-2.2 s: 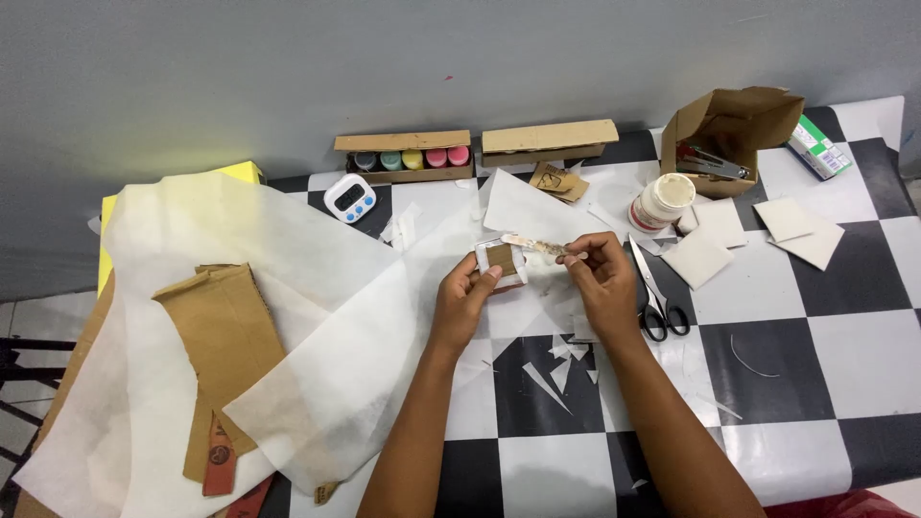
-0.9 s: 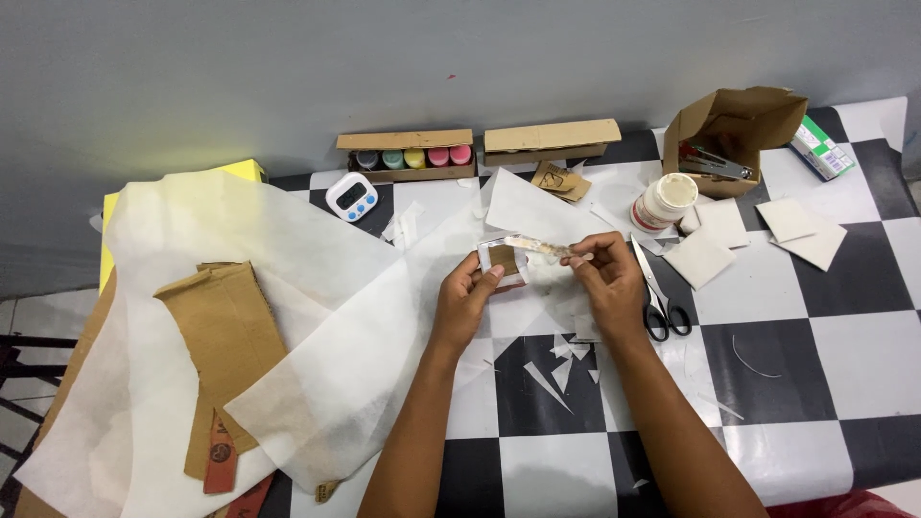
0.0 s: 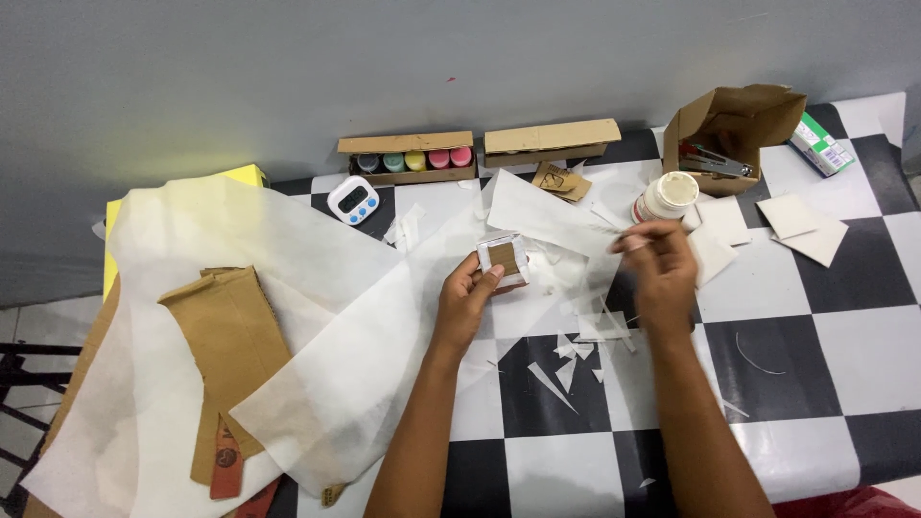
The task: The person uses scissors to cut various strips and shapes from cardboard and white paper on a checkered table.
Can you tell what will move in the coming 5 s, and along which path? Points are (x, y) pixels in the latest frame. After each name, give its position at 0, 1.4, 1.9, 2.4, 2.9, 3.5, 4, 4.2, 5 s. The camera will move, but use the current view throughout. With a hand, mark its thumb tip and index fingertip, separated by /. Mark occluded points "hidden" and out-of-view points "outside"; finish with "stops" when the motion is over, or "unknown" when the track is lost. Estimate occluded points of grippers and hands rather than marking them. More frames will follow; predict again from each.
small cardboard square wrapped in white paper: (504, 262) (507, 267) (508, 269) (509, 267) (510, 268) (510, 271) (513, 275) (518, 279) (522, 289)
flat glue spreader stick: (622, 227) (547, 250) (542, 249) (554, 250) (548, 251) (711, 191) (673, 180) stops
left hand: (499, 266)/(506, 244) (506, 269)/(515, 252) (507, 269)/(517, 251) (506, 270)/(513, 251) (508, 269)/(517, 252) (503, 277)/(511, 269) (511, 280)/(513, 267) (516, 282)/(518, 265) (519, 296)/(526, 270)
right hand: (629, 235)/(632, 231) (586, 256)/(586, 248) (583, 256)/(581, 249) (597, 257)/(595, 249) (583, 258)/(583, 249) (740, 187)/(743, 187) (654, 202)/(673, 195) (570, 247)/(562, 251) (536, 277)/(535, 277)

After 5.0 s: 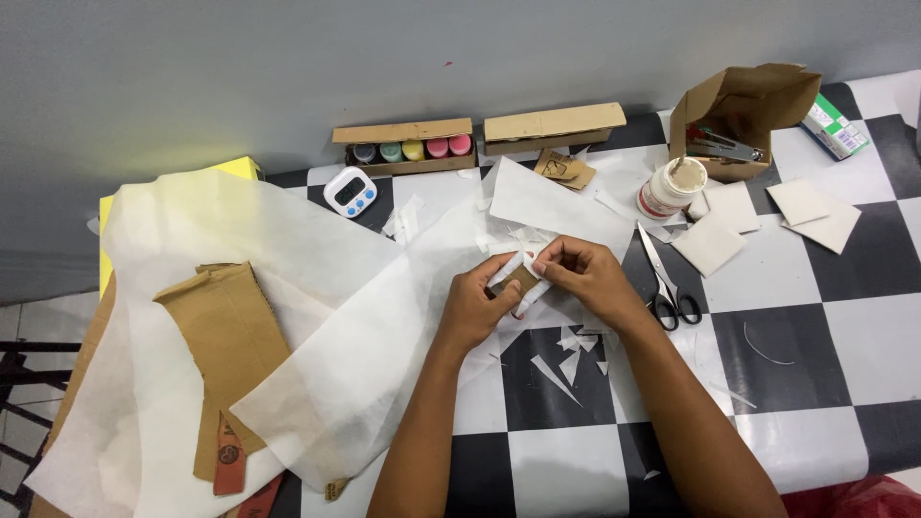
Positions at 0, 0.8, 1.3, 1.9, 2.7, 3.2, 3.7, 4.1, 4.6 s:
left hand: (518, 290)/(525, 263) (516, 271)/(526, 268) (518, 267)/(523, 271) (516, 267)/(524, 270) (522, 267)/(523, 268) (529, 277)/(528, 275) stops

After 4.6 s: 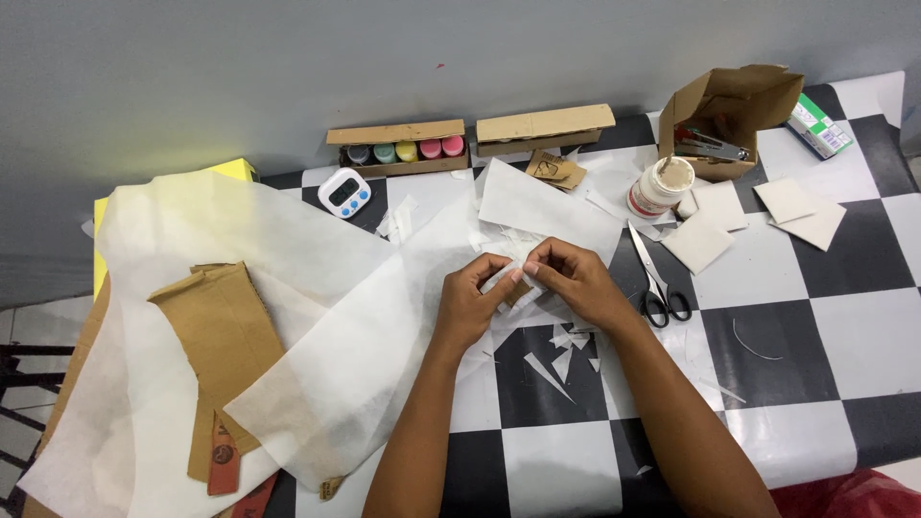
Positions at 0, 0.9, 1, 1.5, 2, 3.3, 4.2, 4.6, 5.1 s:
small cardboard square wrapped in white paper: (515, 285) (510, 280) (511, 279) (507, 276) (501, 275) (502, 268) (520, 263) stops
left hand: (519, 272)/(520, 271) (511, 263)/(512, 263) (509, 263)/(510, 262) (506, 261)/(507, 261) (501, 256)/(503, 258) (505, 264)/(497, 249) (511, 276)/(497, 265) (512, 279)/(500, 270) (510, 271)/(499, 254)
right hand: (527, 267)/(527, 270) (527, 271)/(529, 276) (526, 270)/(528, 276) (528, 270)/(528, 275) (528, 268)/(527, 273) (520, 278)/(524, 274) (523, 266)/(524, 248) (522, 265)/(524, 243) (521, 266)/(524, 252)

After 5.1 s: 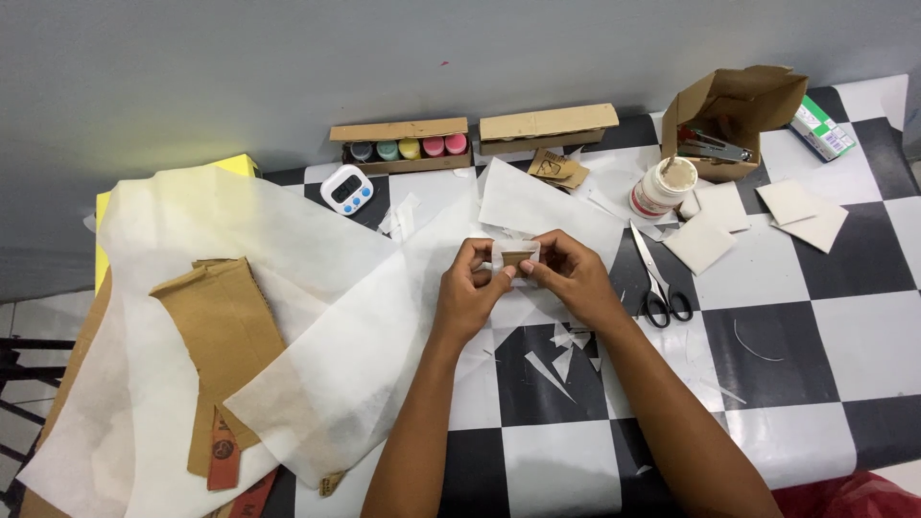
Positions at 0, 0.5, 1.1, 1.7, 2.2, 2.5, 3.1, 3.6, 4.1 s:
small cardboard square wrapped in white paper: (515, 260) (512, 266) (508, 273) (511, 275) (502, 275) (503, 277) (504, 286) stops
black-handled scissors: (655, 281) (655, 281) (655, 281) (655, 281) (654, 281) (651, 283) (637, 286) (602, 298) (591, 294)
left hand: (513, 270)/(501, 253) (512, 272)/(508, 255) (512, 274)/(510, 265) (523, 277)/(518, 266) (519, 273)/(514, 265) (519, 277)/(514, 268) (521, 286)/(517, 279) stops
right hand: (523, 265)/(526, 251) (521, 264)/(524, 248) (528, 265)/(524, 253) (532, 272)/(528, 252) (666, 317)/(673, 306) (664, 321)/(664, 291) (658, 324)/(639, 278) (631, 332)/(607, 284) (622, 322)/(598, 283)

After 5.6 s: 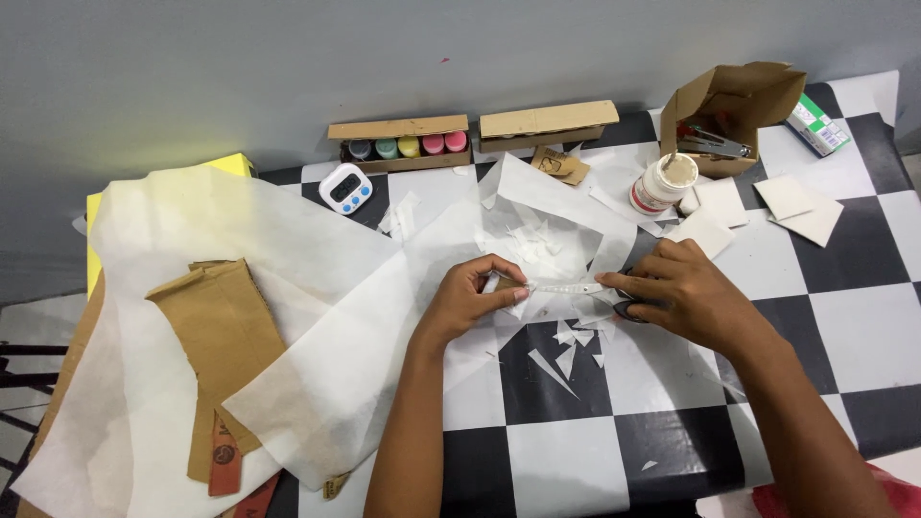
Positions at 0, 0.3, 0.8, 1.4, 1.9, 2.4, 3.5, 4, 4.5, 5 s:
small cardboard square wrapped in white paper: (505, 289) (505, 290) (508, 288) (507, 289) (508, 290) (508, 290) (508, 292) (508, 288) (511, 281) (507, 264)
black-handled scissors: (593, 289) (593, 289) (591, 291) (589, 293) (586, 292) (586, 291) (579, 291) (598, 265) (564, 248) hidden
left hand: (525, 296)/(523, 279) (528, 299)/(523, 288) (527, 298)/(522, 277) (525, 302)/(523, 279) (521, 302)/(520, 279) (523, 304)/(519, 281) (522, 305)/(519, 283) (523, 302)/(520, 278) (528, 296)/(517, 248) (522, 277)/(507, 241)
right hand: (626, 309)/(602, 278) (631, 307)/(604, 277) (629, 306)/(599, 277) (620, 305)/(597, 281) (611, 309)/(594, 284) (613, 302)/(592, 281) (599, 301)/(587, 284) (616, 290)/(605, 261) (560, 278)/(556, 270) (529, 272)/(529, 266)

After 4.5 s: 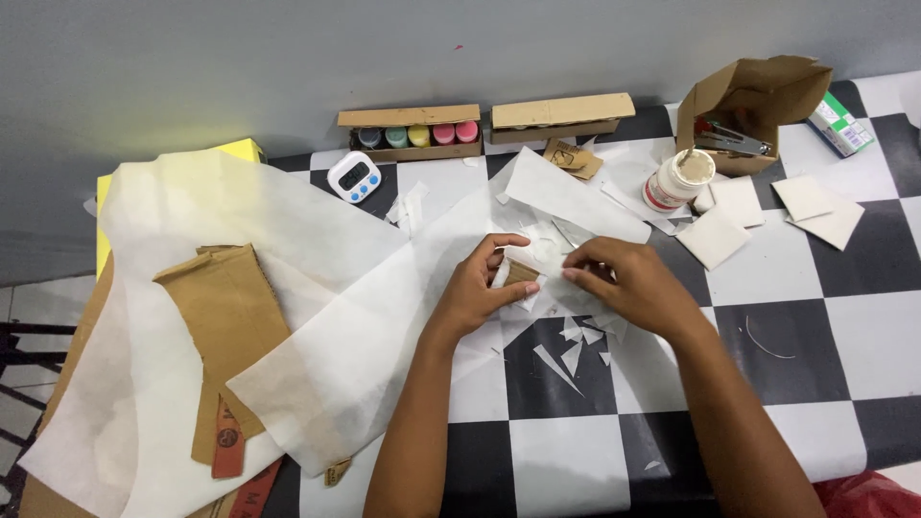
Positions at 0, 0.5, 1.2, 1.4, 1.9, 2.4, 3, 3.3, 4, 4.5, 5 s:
small cardboard square wrapped in white paper: (520, 278) (516, 260) (522, 257) (519, 258) (519, 265) (533, 263) (534, 261) (528, 260) (518, 261) stops
left hand: (536, 293)/(526, 243) (530, 273)/(516, 236) (534, 274)/(522, 241) (530, 273)/(521, 244) (531, 284)/(527, 249) (534, 277)/(528, 248) (544, 284)/(542, 258) (537, 279)/(540, 261) (531, 264)/(535, 253) stops
right hand: (570, 276)/(565, 267) (538, 268)/(538, 263) (544, 268)/(546, 267) (553, 261)/(545, 262) (539, 273)/(542, 272) (546, 278)/(549, 279) (547, 275)/(547, 285) (546, 261)/(545, 272) (548, 261)/(550, 249) (541, 262)/(539, 258) (541, 266)/(543, 264)

